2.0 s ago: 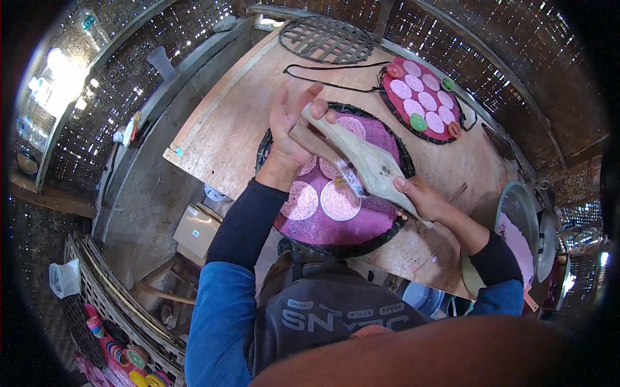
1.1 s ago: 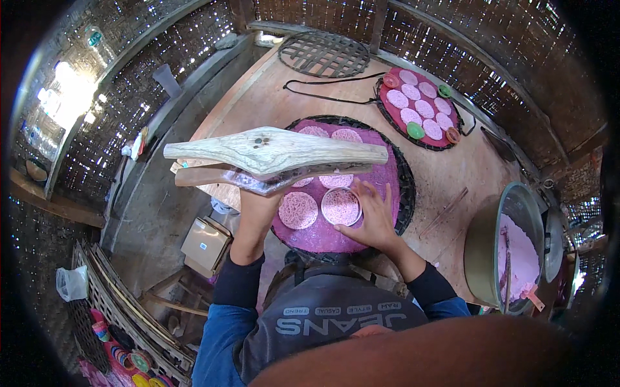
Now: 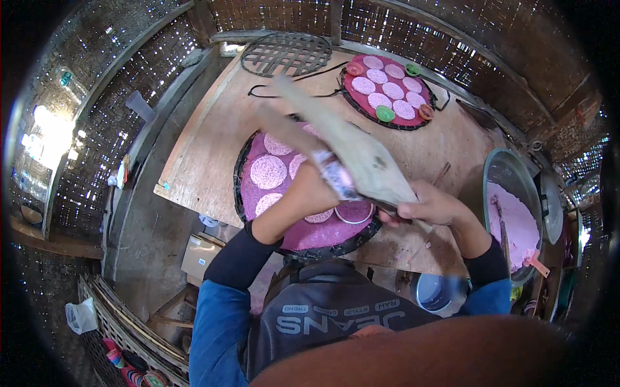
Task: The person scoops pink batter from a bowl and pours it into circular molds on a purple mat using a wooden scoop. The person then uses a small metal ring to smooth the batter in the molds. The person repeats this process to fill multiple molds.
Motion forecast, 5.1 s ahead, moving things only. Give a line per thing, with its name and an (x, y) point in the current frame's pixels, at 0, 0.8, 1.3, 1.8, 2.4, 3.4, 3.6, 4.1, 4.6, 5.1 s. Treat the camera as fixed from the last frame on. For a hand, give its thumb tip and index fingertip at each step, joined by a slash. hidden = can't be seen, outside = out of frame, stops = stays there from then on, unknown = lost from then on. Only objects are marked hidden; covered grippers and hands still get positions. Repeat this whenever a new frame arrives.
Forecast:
pale wooden press handle with white plunger: (366, 163) (367, 183) (384, 180) (359, 177) (388, 167) (492, 274) (531, 257) (514, 181) (494, 159) (487, 159)
wooden press handle with brass barrel: (334, 177) (351, 197) (371, 195) (346, 191) (367, 180) (386, 218) (393, 215) (473, 199) (465, 178) (461, 168)
long metal batter knife: (502, 227) (502, 227) (502, 227) (502, 227) (502, 227) (502, 227) (501, 227) (500, 226) (522, 227) (552, 235)
left hand: (357, 189)/(356, 158) (298, 123)/(301, 140) (314, 129)/(315, 146) (288, 125)/(288, 144) (339, 168)/(349, 142) (377, 235)/(381, 221) (397, 240)/(411, 223) (503, 186)/(499, 165) (490, 170)/(488, 148) (480, 174)/(481, 149)
right hand: (399, 210)/(380, 206) (388, 182)/(391, 218) (402, 181)/(414, 214) (376, 180)/(401, 212) (407, 172)/(410, 214) (489, 261)/(510, 252) (575, 258)/(576, 258) (498, 247)/(505, 246) (519, 261)/(525, 258) (543, 261)/(547, 264)

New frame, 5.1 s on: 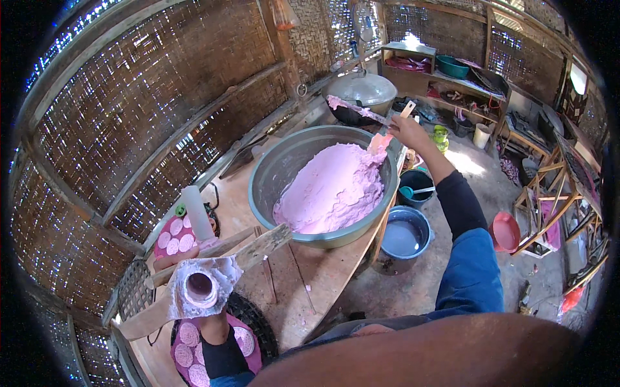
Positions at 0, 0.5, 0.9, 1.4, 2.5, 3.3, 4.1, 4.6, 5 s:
pale wooden press handle with white plunger: (206, 250) (205, 240) (206, 244) (209, 236) (173, 246) (224, 324) (222, 333) (209, 298) (212, 317)
wooden press handle with brass barrel: (201, 285) (200, 276) (201, 279) (233, 263) (199, 244) (151, 322) (239, 352) (199, 337) (220, 337)
long metal batter knife: (366, 112) (384, 151) (389, 174) (381, 205) (249, 246) (344, 197) stops
left hand: (215, 263)/(196, 254) (216, 250)/(198, 237) (213, 253)/(196, 241) (228, 248)/(216, 237) (189, 243)/(187, 231) (172, 332)/(167, 314) (251, 352)/(236, 343) (155, 347)/(146, 311) (154, 335)/(158, 328)
right hand: (388, 131)/(394, 124) (408, 162)/(406, 155) (405, 178)/(404, 173) (404, 207)/(399, 202) (286, 266)/(279, 250) (234, 287)/(209, 323) (245, 362)/(207, 318) (232, 307)/(249, 320) (227, 302)/(255, 318)

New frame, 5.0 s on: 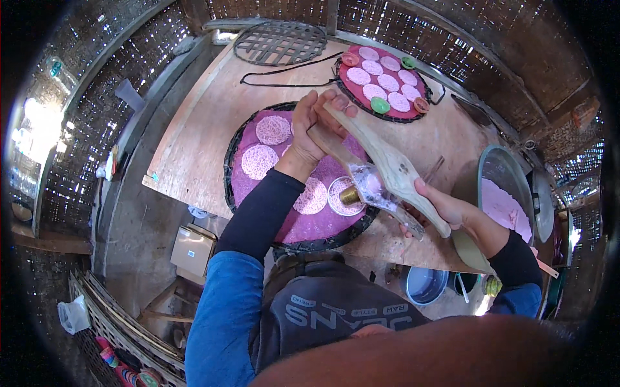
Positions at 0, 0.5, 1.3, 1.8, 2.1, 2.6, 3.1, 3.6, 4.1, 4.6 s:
pale wooden press handle with white plunger: (395, 169) (367, 165) (406, 169) (292, 106) (240, 117) (246, 118) (368, 116) (368, 124) (352, 137) (366, 135)
wooden press handle with brass barrel: (368, 184) (343, 179) (375, 178) (283, 148) (241, 155) (246, 156) (335, 132) (349, 140) (336, 151) (356, 153)
small white ring mold: (347, 195) (347, 195) (347, 195) (346, 196) (347, 195) (340, 160) stops
left hand: (307, 91)/(328, 95) (288, 101)/(295, 109) (291, 105)/(340, 91) (317, 154)/(306, 134) (273, 164)/(264, 148) (272, 160)/(264, 138) (345, 140)/(338, 105) (278, 63)/(310, 61) (281, 83)/(287, 92) (295, 87)/(299, 98)
right hand: (416, 180)/(395, 209) (391, 174)/(384, 206) (427, 183)/(408, 206) (357, 212)/(360, 172) (348, 219)/(352, 170) (338, 180)/(346, 135) (397, 150)/(371, 157) (387, 124)/(368, 159) (369, 135)/(365, 170) (382, 131)/(391, 167)

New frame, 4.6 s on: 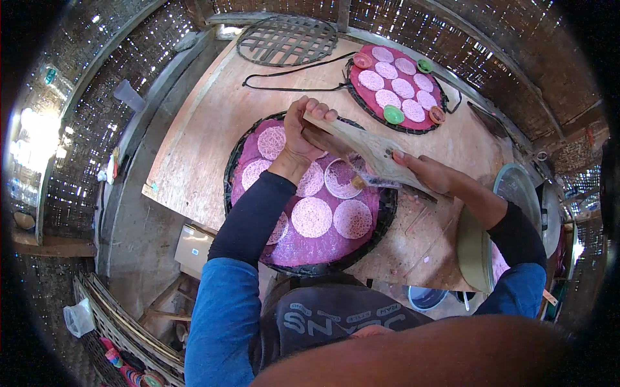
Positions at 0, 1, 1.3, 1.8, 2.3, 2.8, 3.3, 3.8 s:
pale wooden press handle with white plunger: (378, 155) (359, 152) (370, 146) (359, 129) (163, 179) (154, 198) (159, 196) (203, 182)
wooden press handle with brass barrel: (366, 174) (343, 163) (356, 155) (329, 139) (162, 210) (155, 225) (159, 222) (197, 214)
small white ring mold: (344, 179) (344, 179) (344, 179) (344, 179) (343, 177) (347, 169) (350, 140) (356, 141)
left hand: (301, 97)/(305, 111) (288, 91)/(291, 105) (301, 81)/(312, 92) (355, 157)/(350, 122) (193, 182)/(175, 171) (181, 200)/(163, 191) (185, 199)/(164, 187) (221, 189)/(201, 177)
right hand: (396, 152)/(402, 189) (380, 153)/(397, 191) (391, 148)/(405, 180) (390, 130)/(367, 160) (337, 194)/(362, 147) (343, 184)/(365, 137) (346, 156)/(362, 114) (373, 120)/(382, 97)

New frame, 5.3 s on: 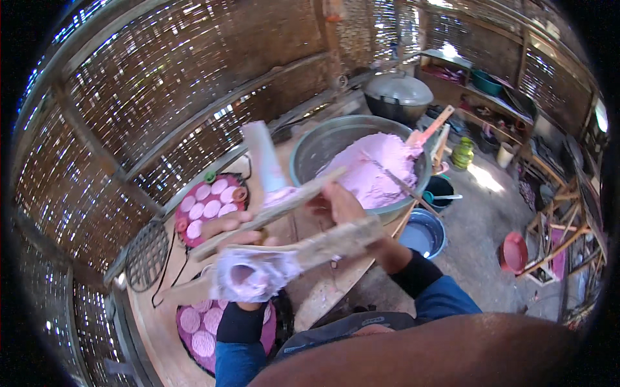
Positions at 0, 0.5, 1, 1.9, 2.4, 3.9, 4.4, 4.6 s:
pale wooden press handle with white plunger: (276, 206) (234, 201) (227, 208) (248, 192) (246, 181) (245, 296) (236, 284) (221, 307)
wooden press handle with brass barrel: (250, 274) (229, 241) (222, 246) (288, 213) (286, 212) (162, 272) (200, 322) (208, 331)
long metal batter knife: (397, 181) (391, 166) (410, 148) (375, 209) (306, 226) (387, 191) stops
left hand: (278, 243)/(252, 235) (234, 214)/(222, 209) (231, 214)/(220, 205) (285, 205)/(268, 200) (277, 210)/(270, 197) (178, 273)/(183, 248) (219, 322)/(199, 311) (223, 335)/(206, 324)
right hand: (331, 187)/(324, 188) (413, 173)/(415, 169) (423, 150)/(420, 144) (409, 209)/(400, 204) (344, 244)/(326, 221) (263, 252)/(211, 298) (228, 301)/(221, 255) (224, 333)/(203, 273)

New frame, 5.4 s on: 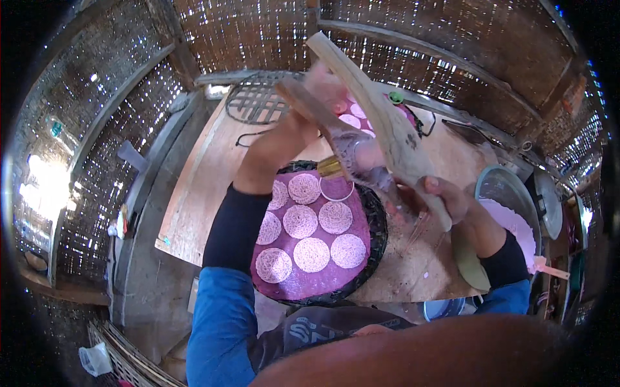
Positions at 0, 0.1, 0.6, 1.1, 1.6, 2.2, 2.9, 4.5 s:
pale wooden press handle with white plunger: (397, 140) (383, 139) (363, 150) (351, 162) (363, 161) (345, 158) (347, 163) (152, 239)
wooden press handle with brass barrel: (356, 160) (350, 157) (343, 168) (335, 177) (349, 178) (330, 170) (333, 176) (165, 257)
left hand: (318, 142)/(337, 90) (263, 75)/(305, 51) (283, 108)/(300, 96) (282, 118)/(289, 119) (292, 123)/(300, 132) (278, 115)/(286, 118) (282, 121)/(290, 124) (177, 241)/(170, 236)
right hand: (422, 180)/(384, 186) (414, 164)/(382, 184) (383, 149)/(372, 187) (369, 160)/(365, 192) (380, 158)/(384, 191) (361, 157)/(379, 187) (364, 162)/(384, 194) (356, 187)/(353, 175)

